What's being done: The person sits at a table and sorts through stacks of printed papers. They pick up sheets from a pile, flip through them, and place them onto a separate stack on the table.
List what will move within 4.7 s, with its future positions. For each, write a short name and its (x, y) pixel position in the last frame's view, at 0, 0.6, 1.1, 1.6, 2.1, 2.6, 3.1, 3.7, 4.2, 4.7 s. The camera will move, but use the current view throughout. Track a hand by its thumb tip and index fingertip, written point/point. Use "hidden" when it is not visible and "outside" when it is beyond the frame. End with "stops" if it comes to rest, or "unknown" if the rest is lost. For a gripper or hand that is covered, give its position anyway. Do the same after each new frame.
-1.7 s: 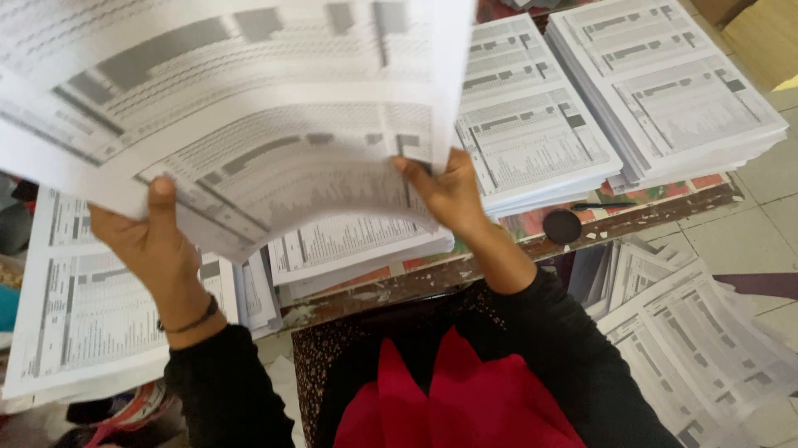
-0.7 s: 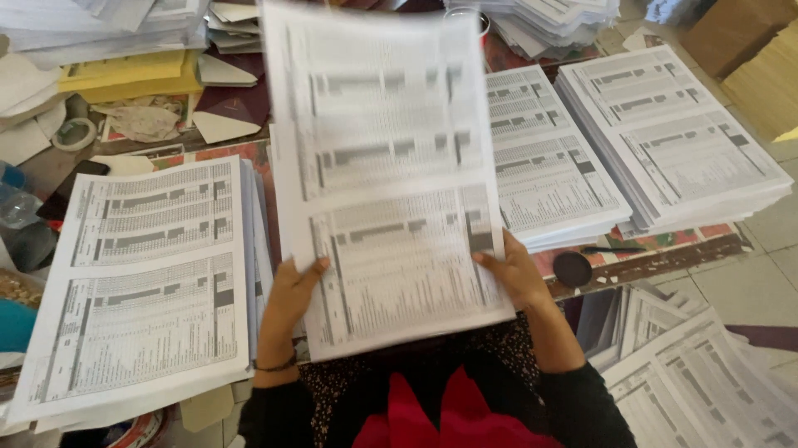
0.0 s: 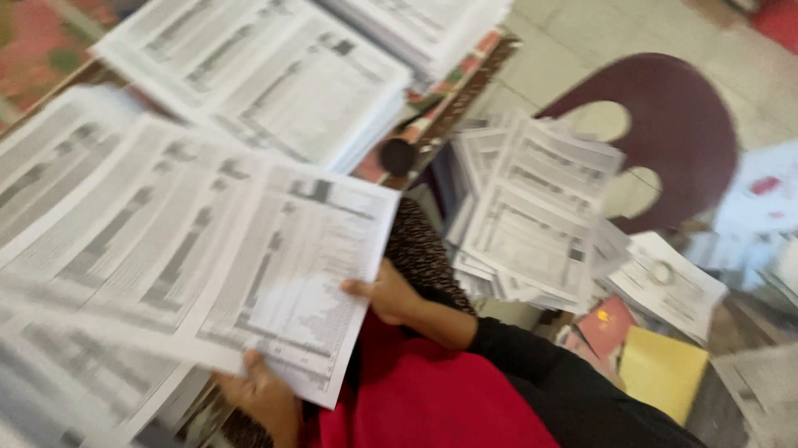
set of printed sheets: (218, 268) (575, 159) (527, 234) (500, 201) stops
left hand: (255, 350)/(223, 336) (337, 312)/(346, 303) (327, 316)/(334, 311) (331, 319)/(337, 311) (333, 314)/(340, 303) (369, 248)/(353, 217) (357, 245)/(345, 215) (359, 252)/(345, 220) (351, 265)/(342, 247) (353, 268)/(344, 250)
right hand: (344, 288)/(336, 254) (572, 244)/(572, 241) (547, 287)/(555, 265) unknown

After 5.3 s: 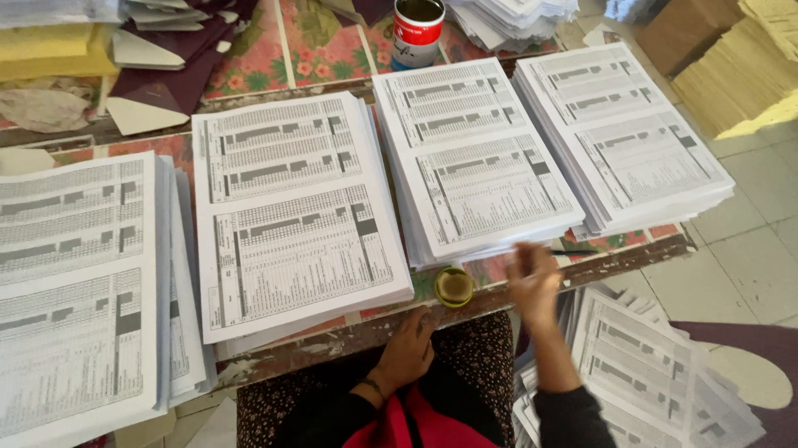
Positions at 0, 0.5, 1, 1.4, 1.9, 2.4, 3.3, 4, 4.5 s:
set of printed sheets: (623, 122) (623, 122) (625, 148) (474, 158) (429, 145) (331, 226) (290, 209) (299, 284) (306, 305)
left hand: (432, 343)/(437, 325) (434, 347)/(438, 328) (471, 292)/(466, 266) (450, 271)/(455, 269) (271, 347)/(278, 333) (193, 400)/(119, 347) (376, 385)/(378, 368) (248, 367)/(235, 346) (236, 378)/(230, 351)
right hand: (515, 255)/(517, 249) (594, 225)/(611, 206) (606, 202)/(585, 181) (460, 279)/(455, 256) (456, 216)/(438, 206) (356, 256)/(370, 260) (297, 330)/(294, 325) (286, 436)/(297, 406) (390, 337)/(390, 320)

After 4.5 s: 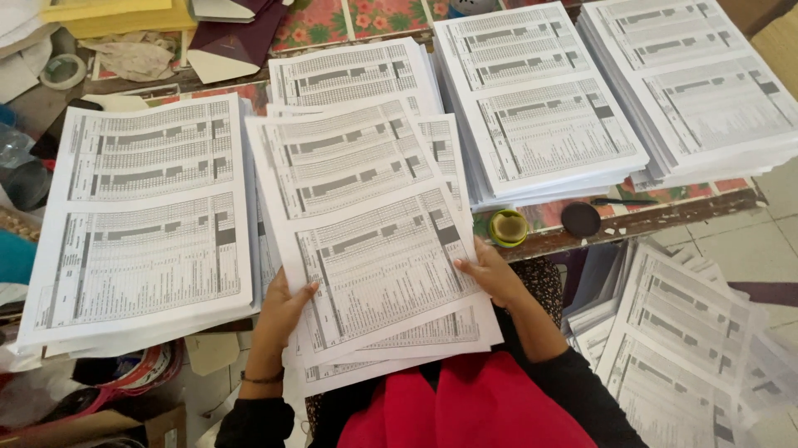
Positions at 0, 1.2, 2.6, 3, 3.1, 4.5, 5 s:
set of printed sheets: (372, 230) (374, 65) (547, 182) (738, 339) (716, 351) (695, 328) (695, 328)
set of printed sheets: (692, 77) (692, 77) (692, 77) (692, 77) (692, 77) (692, 77) (663, 100)
left hand: (318, 282)/(309, 263) (284, 97)/(245, 63) (480, 229)/(469, 225) (499, 247)/(510, 238) (487, 244)/(497, 237) (529, 242)/(533, 213) (515, 198)/(514, 195)
right hand: (453, 257)/(452, 243) (470, 83)/(468, 78) (585, 309)/(588, 293) (678, 417)/(667, 413) (666, 419)/(655, 420) (677, 177)/(694, 128) (605, 146)/(600, 143)

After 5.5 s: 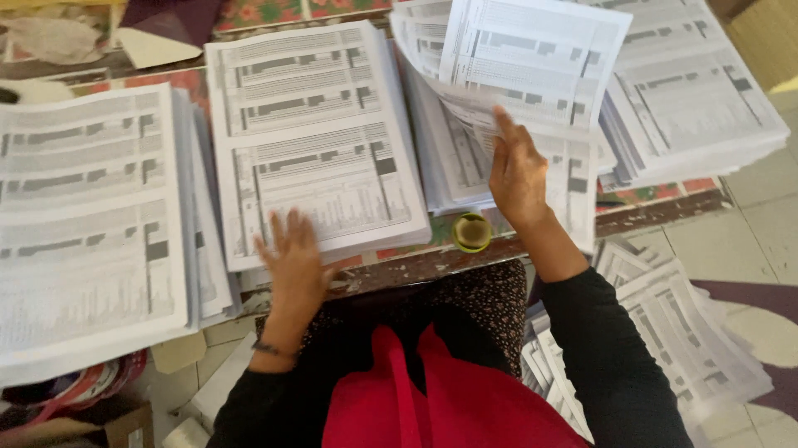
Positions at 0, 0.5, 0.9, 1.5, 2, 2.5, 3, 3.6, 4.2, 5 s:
set of printed sheets: (524, 100) (312, 162) (355, 110) (292, 141) (298, 192) (295, 229) (301, 215) (254, 173) (263, 134) (337, 164)
left hand: (345, 266)/(315, 216) (259, 272)/(229, 252) (122, 344)/(124, 322) (393, 301)/(390, 274) (238, 307)/(241, 304) (256, 303)/(254, 294) (237, 280)/(252, 275) (205, 274)/(190, 243) (194, 153)/(176, 159) (269, 185)/(234, 171)
right hand: (495, 144)/(489, 123) (328, 244)/(328, 241) (422, 106)/(435, 113) (359, 218)/(358, 212) (363, 287)/(352, 282) (268, 385)/(243, 357) (414, 257)/(429, 254) (405, 239)/(414, 216) (394, 157)/(396, 132) (445, 209)/(448, 192)

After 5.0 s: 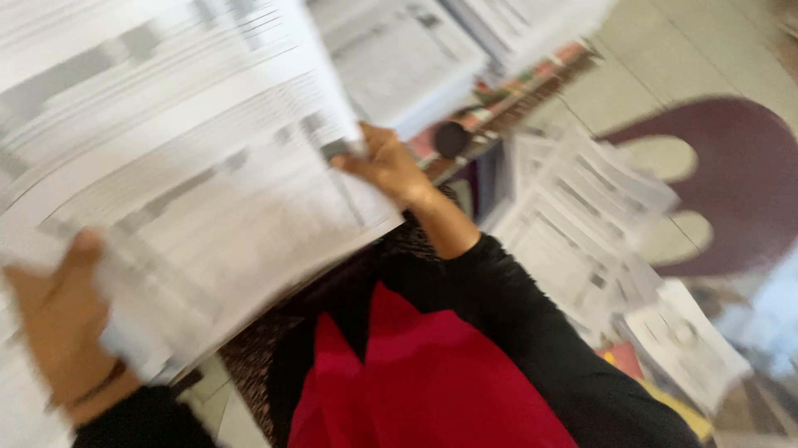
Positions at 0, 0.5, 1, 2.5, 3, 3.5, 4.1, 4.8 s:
set of printed sheets: (187, 162) (370, 147) (598, 219) (560, 212) stops
set of printed sheets: outside outside outside outside outside (415, 10) (357, 55) (211, 169)
left hand: (139, 215)/(97, 217) (340, 227)/(330, 212) (413, 232)/(423, 217) (398, 214)/(389, 170) (376, 176)/(356, 131) (369, 149)/(371, 142) (296, 228)/(243, 194) (165, 347)/(68, 338)
right hand: (336, 164)/(332, 145) (460, 244)/(464, 222) (595, 292)/(602, 292) unknown

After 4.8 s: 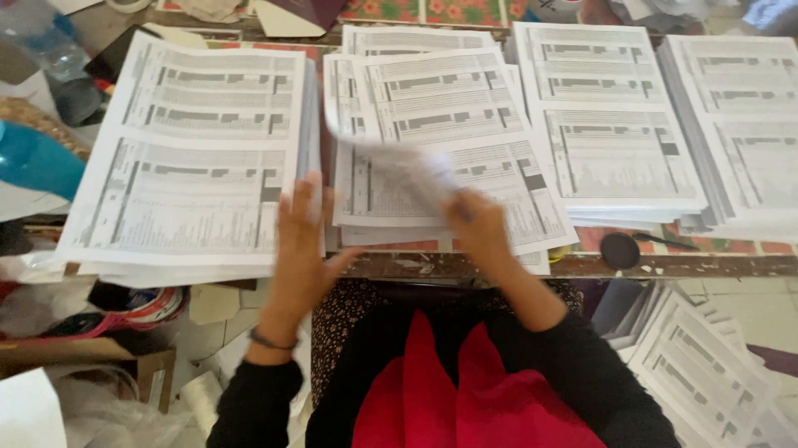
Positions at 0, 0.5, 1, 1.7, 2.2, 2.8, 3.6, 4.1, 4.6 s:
set of printed sheets: (443, 149) (584, 79) (504, 91) (471, 198) (463, 192) (493, 122) (479, 83) (485, 111) (475, 203)
left hand: (362, 245)/(338, 194) (218, 236)/(226, 218) (519, 288)/(527, 257) (387, 255)/(380, 244) (385, 240)/(386, 237) (393, 213)/(389, 184) (388, 113)/(388, 128) (387, 183)/(390, 178) (421, 254)/(417, 228)
right hand: (446, 205)/(451, 210) (661, 109)/(668, 105) (513, 180)/(513, 186) (411, 326)/(392, 303) (535, 249)/(545, 237) (555, 227)/(564, 210) (568, 143)/(557, 154) (542, 213)/(542, 210) (551, 297)/(546, 273)

